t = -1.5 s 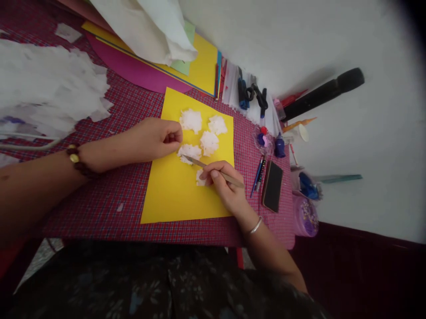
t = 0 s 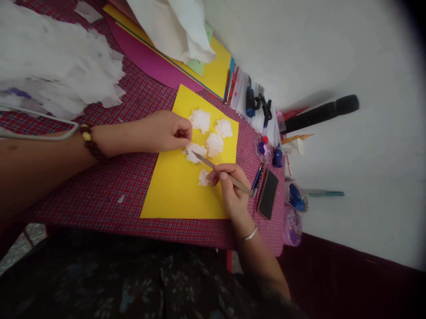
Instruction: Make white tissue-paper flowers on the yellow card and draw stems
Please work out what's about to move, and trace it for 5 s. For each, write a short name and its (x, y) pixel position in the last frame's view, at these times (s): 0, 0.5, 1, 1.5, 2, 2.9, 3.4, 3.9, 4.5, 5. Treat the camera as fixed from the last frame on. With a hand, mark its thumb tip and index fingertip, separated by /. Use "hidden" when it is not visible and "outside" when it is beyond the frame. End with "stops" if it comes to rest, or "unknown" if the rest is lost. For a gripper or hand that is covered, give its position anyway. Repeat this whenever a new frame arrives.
pointed wooden stick: (222, 173) (219, 175) (222, 173) (224, 174) (230, 167) (247, 162) (261, 164) (267, 165) (269, 163) (250, 159)
left hand: (184, 140)/(184, 145) (184, 143)/(185, 145) (187, 142)/(182, 145) (186, 147)/(185, 147) (178, 146)/(192, 143) (185, 133)/(190, 135) (198, 175)/(192, 176) (122, 95)/(103, 93) (214, 142)/(207, 145) (85, 139)/(88, 114)
right hand: (218, 171)/(212, 170) (215, 173)/(208, 172) (219, 172)/(211, 171) (221, 174)/(214, 171) (230, 164)/(223, 166) (253, 155)/(246, 159) (270, 153)/(255, 158) (265, 151)/(263, 158) (278, 153)/(265, 157) (248, 157)/(242, 155)

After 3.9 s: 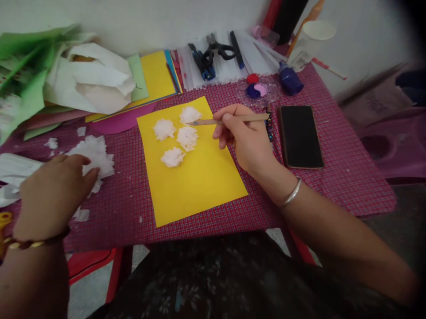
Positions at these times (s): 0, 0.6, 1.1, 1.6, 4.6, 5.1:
pointed wooden stick: (233, 120) (231, 117) (217, 127) (213, 132) (231, 136) (231, 136)
left hand: (101, 163)/(99, 168) (176, 140)/(176, 147) (111, 196)/(106, 182) (122, 207)/(125, 196) (167, 183)/(172, 180) (166, 182)/(174, 180)
right hand: (217, 109)/(217, 119) (223, 100)/(220, 115) (210, 128)/(206, 130) (211, 141)/(202, 141) unknown

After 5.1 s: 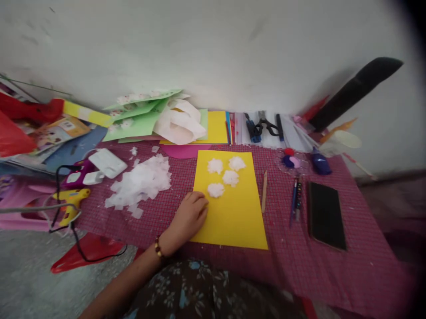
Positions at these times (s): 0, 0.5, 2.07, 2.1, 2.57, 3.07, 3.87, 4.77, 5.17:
thick black marker: (280, 127) (280, 127) (280, 127) (280, 127) (281, 123) (319, 124) (275, 185) stops
black patterned brush pen with brown end: (299, 197) (299, 197) (299, 197) (299, 197) (299, 197) (299, 197) (302, 195) (285, 201) (260, 184)
grey pen cap: (298, 214) (298, 214) (298, 214) (298, 214) (298, 214) (298, 214) hidden hidden (235, 178)
left hand: (204, 208)/(210, 209) (206, 181)/(207, 180) stops

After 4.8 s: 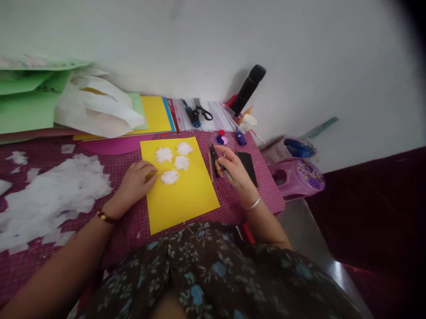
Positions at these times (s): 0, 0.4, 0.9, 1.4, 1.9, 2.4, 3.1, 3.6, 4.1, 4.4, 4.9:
black patterned brush pen with brown end: (223, 167) (206, 160) (198, 172) (218, 165) (216, 170) (201, 170) (201, 178) (203, 170) (224, 153) (197, 148) (190, 140)
grey pen cap: hidden (185, 161) (179, 181) (201, 163) (194, 174) (190, 160) (178, 197) (182, 194) (190, 220) (188, 241) (185, 217)
left hand: (156, 175)/(157, 174) (155, 175)/(156, 174) (153, 172)/(152, 173) (127, 156)/(131, 169) (111, 153)/(127, 172) (127, 161)/(135, 177) (182, 199)/(171, 207) unknown
right hand: (217, 160)/(213, 149) (202, 162)/(202, 159) (194, 163)/(193, 167) (213, 148)/(216, 159) (202, 153)/(204, 163) (191, 170)/(192, 180) (196, 187)/(190, 186) (192, 181)/(189, 195) (236, 143)/(231, 152) (203, 145)/(200, 150) (195, 138)/(192, 142)

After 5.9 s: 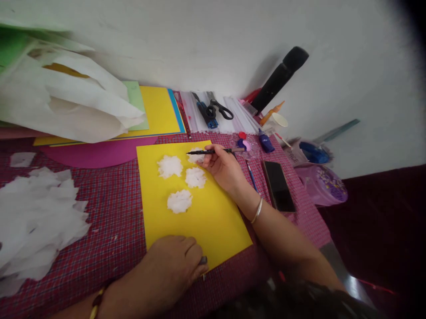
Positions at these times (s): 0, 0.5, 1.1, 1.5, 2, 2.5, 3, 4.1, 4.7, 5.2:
black patterned brush pen with brown end: (216, 152) (213, 154) (208, 165) (206, 165) (207, 165) (207, 165) (204, 164) (207, 174) (216, 155) (222, 182)
right hand: (212, 141)/(207, 149) (210, 145)/(205, 152) (192, 165)/(196, 170) (192, 164)/(196, 170) (195, 163)/(196, 168) (194, 164)/(197, 167) (191, 164)/(194, 168) (195, 173)/(199, 180) (213, 147)/(214, 153) (210, 182)/(210, 183)

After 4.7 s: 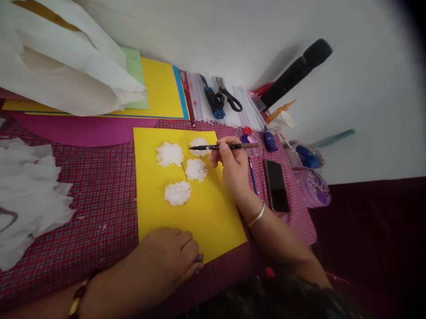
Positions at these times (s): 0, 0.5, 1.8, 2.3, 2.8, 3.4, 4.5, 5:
black patterned brush pen with brown end: (223, 147) (228, 177) (220, 177) (224, 174) (225, 174) (222, 175) (232, 145) (227, 147)
left hand: (201, 253)/(189, 264) (199, 251)/(188, 266) (196, 252)/(186, 268) (196, 252)/(186, 268) (191, 255)/(183, 269) (194, 253)/(184, 270) (184, 255)/(181, 265) (179, 257)/(180, 268)
right hand: (222, 138)/(220, 145) (216, 176)/(214, 177) (207, 173)/(210, 178) (211, 172)/(214, 175) (215, 169)/(217, 175) (209, 172)/(212, 176) (225, 135)/(227, 145) (218, 142)/(218, 147)

